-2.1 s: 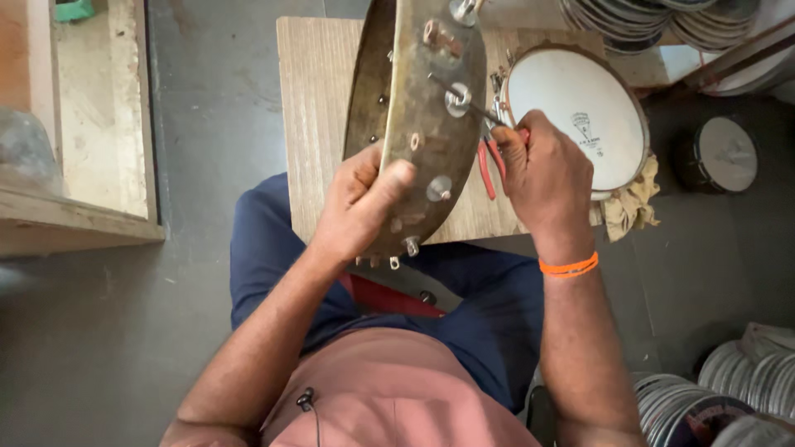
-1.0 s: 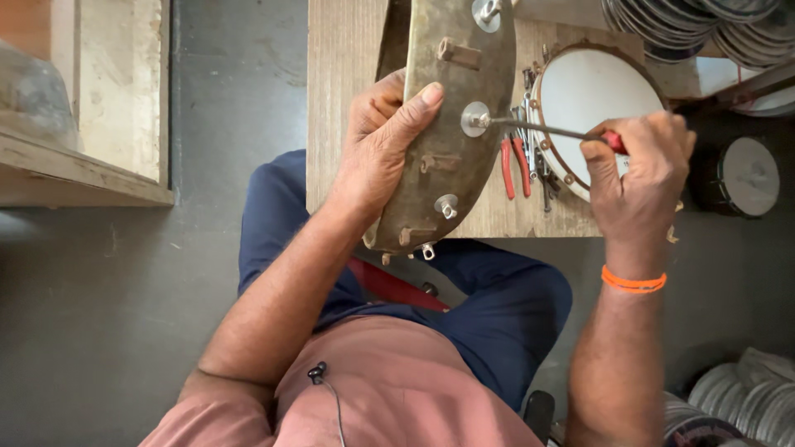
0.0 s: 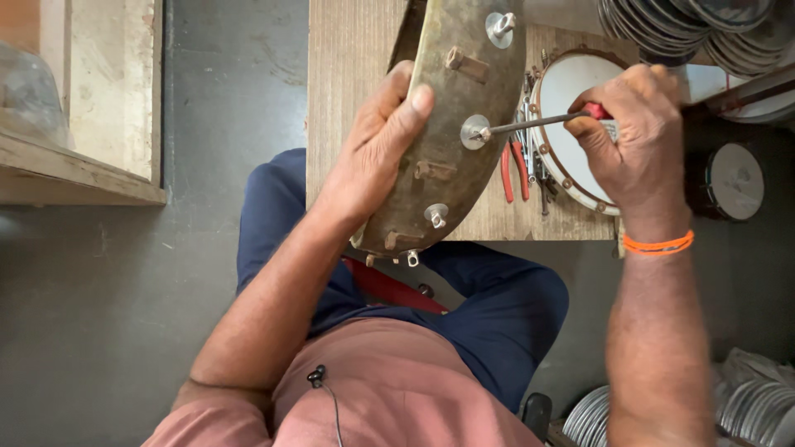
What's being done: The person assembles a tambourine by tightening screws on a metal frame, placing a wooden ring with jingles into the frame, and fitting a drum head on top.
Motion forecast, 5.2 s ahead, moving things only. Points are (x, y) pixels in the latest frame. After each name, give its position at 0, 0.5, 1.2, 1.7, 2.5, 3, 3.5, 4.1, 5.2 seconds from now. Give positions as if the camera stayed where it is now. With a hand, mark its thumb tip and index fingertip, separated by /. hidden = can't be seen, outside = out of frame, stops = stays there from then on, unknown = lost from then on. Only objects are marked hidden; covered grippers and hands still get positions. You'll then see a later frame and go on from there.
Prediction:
brass drum frame with bolts: (455, 124) (457, 121) (438, 105) (447, 95) (459, 109) (457, 125) (454, 114) (440, 87) (463, 109)
red-handled screwdriver: (574, 115) (569, 112) (530, 136) (474, 183) (550, 70) (543, 147) (553, 129) (531, 132) (445, 198)
left hand: (423, 99)/(450, 83) (466, 195)/(466, 144) (477, 160)/(469, 135) (504, 178)/(500, 161) (449, 202)/(456, 178) (426, 240)/(429, 219) (464, 188)/(465, 159) (484, 139)/(477, 103) (499, 194)/(503, 174)
right hand: (565, 132)/(591, 120) (555, 124)/(568, 98) (539, 170)/(563, 134) (395, 272)/(397, 240) (551, 73)/(597, 40) (525, 156)/(615, 102) (539, 131)/(587, 139) (530, 183)/(553, 159) (425, 189)/(424, 182)

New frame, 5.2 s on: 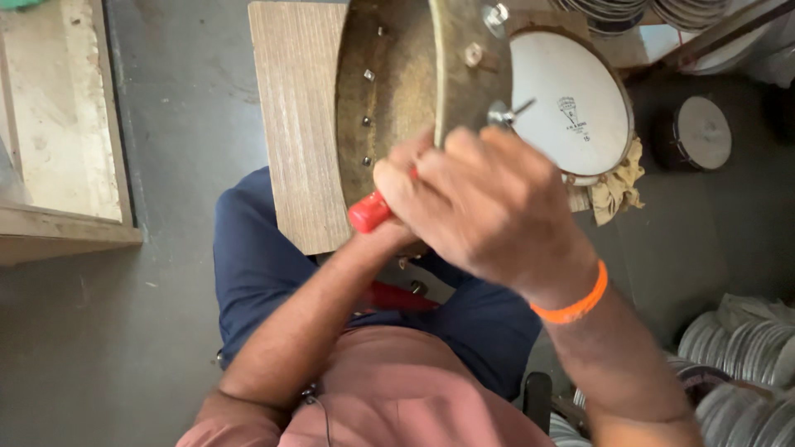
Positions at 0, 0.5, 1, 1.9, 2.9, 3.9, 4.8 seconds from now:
brass drum frame with bolts: (422, 93) (423, 132) (409, 108) (379, 88) (352, 73) (338, 64) (385, 74)
red-handled screwdriver: (416, 174) (357, 66) (468, 98) (586, 132) (479, 82) (426, 54) (479, 3)
left hand: (469, 168)/(470, 150) (466, 135)/(463, 126) (470, 147)/(468, 124) (394, 36)/(392, 26) outside (357, 76)/(347, 49) (418, 149)/(417, 136)
right hand: (395, 169)/(393, 162) (334, 107)/(331, 53) unknown

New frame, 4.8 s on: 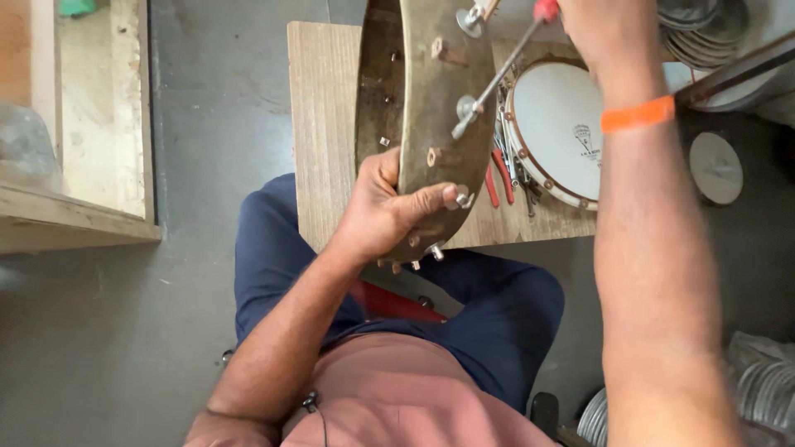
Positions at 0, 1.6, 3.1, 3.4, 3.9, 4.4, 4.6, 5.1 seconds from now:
brass drum frame with bolts: (427, 112) (434, 130) (441, 134) (430, 140) (447, 146) (463, 129) (466, 119) (469, 127)
red-handled screwdriver: (522, 45) (555, 76) (521, 194) (516, 218) (518, 223) (529, 205) (525, 191) (521, 188)
left hand: (455, 187)/(454, 173) (452, 208)/(464, 187) (424, 188)/(431, 164) (410, 202)/(419, 181) (441, 217)/(446, 196) (495, 187)/(490, 176) (494, 168)/(493, 151) (481, 161)/(486, 144)
right hand: outside/(545, 6) (578, 38)/(594, 26) (523, 249)/(534, 197) (551, 287)/(520, 280) (534, 271)/(523, 281) (530, 249)/(522, 258) (524, 227)/(515, 229) (487, 224)/(503, 221)

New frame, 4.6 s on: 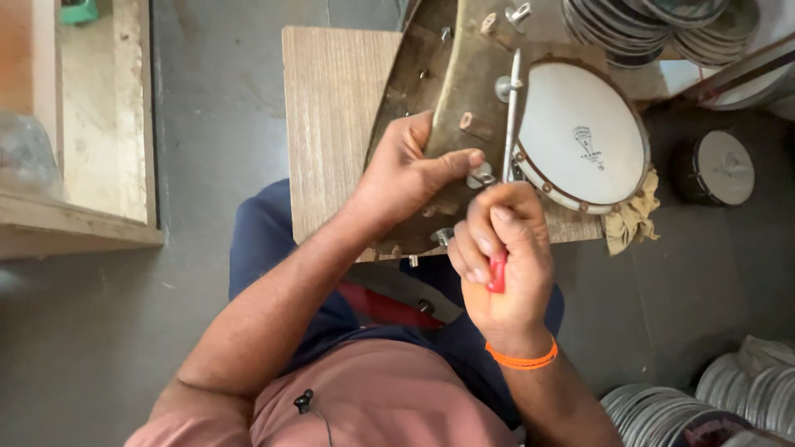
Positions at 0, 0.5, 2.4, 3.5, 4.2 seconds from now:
brass drum frame with bolts: (453, 109) (456, 117) (514, 116) (413, 65) (408, 85)
red-handled screwdriver: (507, 171) (504, 170) hidden (640, 190) (533, 155)
left hand: (481, 156)/(480, 141) (468, 149)/(473, 133) (483, 167)/(485, 149) (393, 40)/(406, 46) (380, 20)/(403, 47)
right hand: (507, 207)/(498, 208) (473, 207)/(487, 201) unknown

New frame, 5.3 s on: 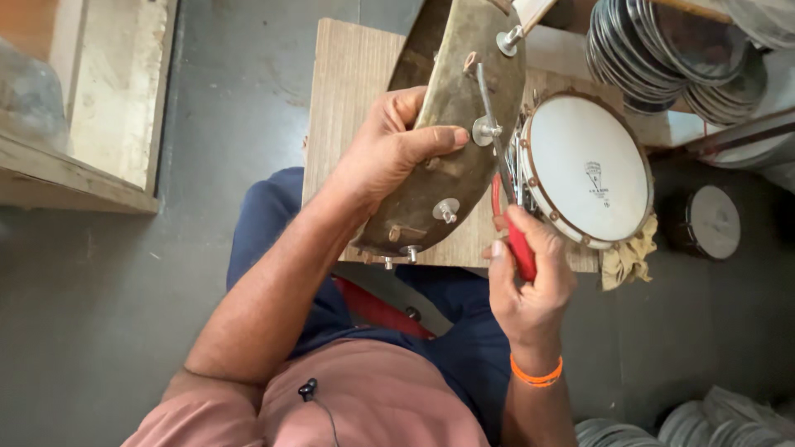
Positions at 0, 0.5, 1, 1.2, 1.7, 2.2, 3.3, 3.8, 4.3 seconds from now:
brass drum frame with bolts: (453, 118) (469, 125) (455, 128) (451, 125) (445, 126) (462, 127) (489, 117) (496, 115) (487, 128)
red-handled screwdriver: (508, 186) (464, 226) (524, 83) (536, 128) (496, 194) (466, 213) (484, 90) hidden hidden
left hand: (462, 138)/(466, 123) (479, 175)/(485, 163) (442, 152)/(454, 150) (435, 128)/(421, 167) (438, 99)/(427, 146) (447, 179)/(461, 118) (457, 128)/(461, 91) (460, 131)/(467, 111) (459, 158)/(468, 131)
right hand: (499, 242)/(514, 212) (440, 236)/(416, 219) (546, 6)/(552, 28) (577, 76)/(558, 82) (479, 268)/(522, 225) (402, 280)/(411, 254) (333, 22)/(319, 2) unknown

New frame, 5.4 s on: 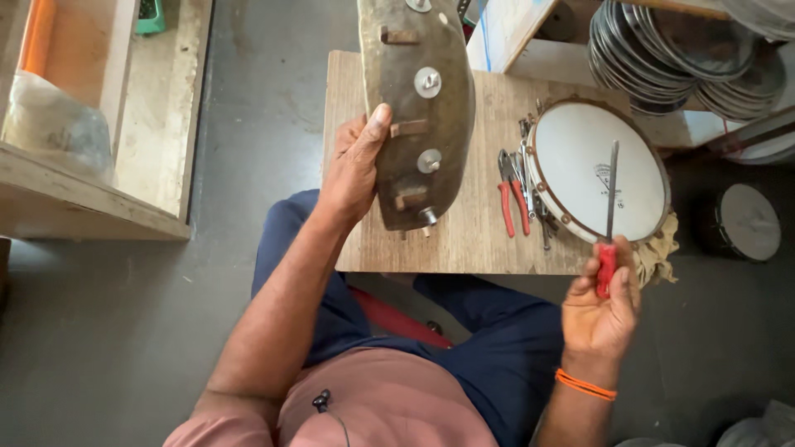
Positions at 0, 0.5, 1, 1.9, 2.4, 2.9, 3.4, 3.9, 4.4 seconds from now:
brass drum frame with bolts: (417, 97) (463, 123) (467, 136) (439, 122) (435, 125) (445, 135) (430, 137) (437, 135) (443, 124)
red-handled screwdriver: (610, 226) (653, 193) (576, 106) (610, 100) (570, 193) (551, 170) (507, 148) (504, 163) (509, 150)
left hand: (383, 111)/(391, 145) (418, 191)/(412, 219) (421, 206)/(420, 229) (397, 175)/(393, 205) (411, 118)/(430, 103) (419, 121)/(432, 125) (426, 149)/(435, 119) (446, 145)/(451, 141) (454, 128)/(456, 128)
right hand: (625, 266)/(620, 241) (601, 204)/(595, 178) (584, 99)/(580, 100) (576, 99)/(570, 91) (568, 196)/(570, 196) (556, 172)/(567, 184) (511, 147)/(535, 155) (511, 181)/(531, 151) (519, 171)/(523, 170)

